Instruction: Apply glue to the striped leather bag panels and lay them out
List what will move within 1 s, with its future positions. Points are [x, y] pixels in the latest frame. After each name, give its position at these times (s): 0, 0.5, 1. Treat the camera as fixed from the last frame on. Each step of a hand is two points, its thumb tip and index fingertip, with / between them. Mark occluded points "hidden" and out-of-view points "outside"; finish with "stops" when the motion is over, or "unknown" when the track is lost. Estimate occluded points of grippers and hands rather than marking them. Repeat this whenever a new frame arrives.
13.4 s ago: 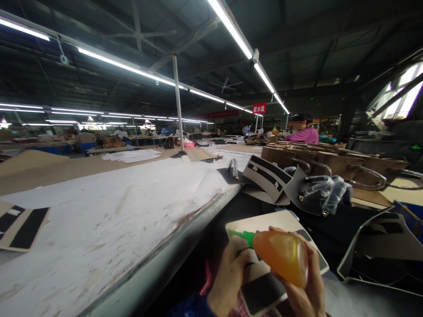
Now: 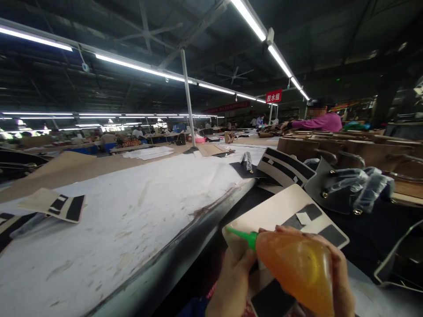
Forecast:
amber glue bottle with green nozzle: [294, 264] [311, 248] hidden
beige bag panel with black stripes: [284, 233] [267, 248] [262, 236]
left hand: [263, 244]/[265, 233] [248, 245]/[246, 236] [245, 245]/[245, 237]
right hand: [325, 245]/[300, 245] [301, 247]/[333, 231] unknown

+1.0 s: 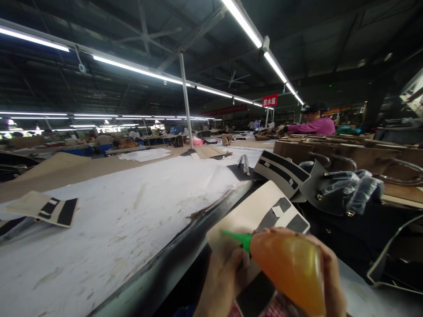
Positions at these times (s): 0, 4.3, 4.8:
amber glue bottle with green nozzle: hidden outside [348, 276]
left hand: [241, 246]/[241, 239] [261, 198]/[258, 191] unknown

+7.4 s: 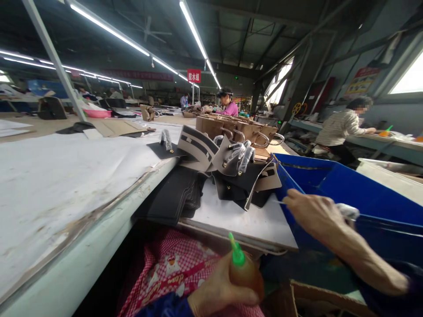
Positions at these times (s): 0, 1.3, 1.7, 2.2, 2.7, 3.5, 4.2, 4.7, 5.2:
amber glue bottle with green nozzle: [245, 276] [227, 262] [223, 260] [246, 268] [276, 278] [223, 259] [205, 249] [161, 258] [129, 275]
beige bag panel with black stripes: [317, 216] [275, 239] [280, 240] [283, 265] [302, 266] [300, 260] [275, 244] [233, 240] [216, 211]
left hand: [261, 306]/[253, 264] [237, 275]/[234, 250] [233, 272]/[231, 250] [256, 282]/[254, 265] [289, 294]/[285, 275] [229, 268]/[231, 246] [214, 255]/[212, 235] [167, 264]/[167, 237] [125, 297]/[138, 245]
right hand: [274, 208]/[275, 212] [251, 226]/[253, 230] [258, 216]/[256, 216] [272, 225]/[271, 226] [272, 242]/[283, 238] [269, 241]/[264, 242] [242, 233]/[238, 234] [215, 224]/[219, 241] [244, 177]/[241, 179]

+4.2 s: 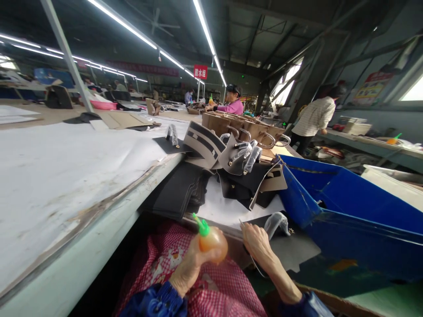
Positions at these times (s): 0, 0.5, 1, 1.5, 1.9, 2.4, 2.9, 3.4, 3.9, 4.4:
amber glue bottle with green nozzle: [212, 244] [171, 250] [140, 264] [166, 219] [169, 208] [209, 224] [214, 219] [220, 217] [238, 215] [242, 212]
beige bag panel with black stripes: [281, 244] [241, 236] [224, 208] [248, 214] [236, 205] [226, 204] [239, 207] [239, 207] [229, 210] [230, 224]
left hand: [222, 250]/[219, 231] [177, 256]/[175, 230] [138, 284]/[147, 236] [173, 217]/[172, 209] [177, 205]/[173, 201] [215, 228]/[211, 214] [222, 218]/[216, 210] [225, 217]/[219, 210] [208, 208]/[197, 204] [221, 221]/[217, 214]
right hand: [246, 231]/[243, 231] [221, 220]/[224, 238] [254, 175]/[249, 178] [266, 192]/[265, 194] [253, 176]/[246, 182] [242, 175]/[243, 180] [227, 213]/[220, 213] [229, 215]/[222, 205] [244, 211]/[231, 206] [252, 210]/[236, 206]

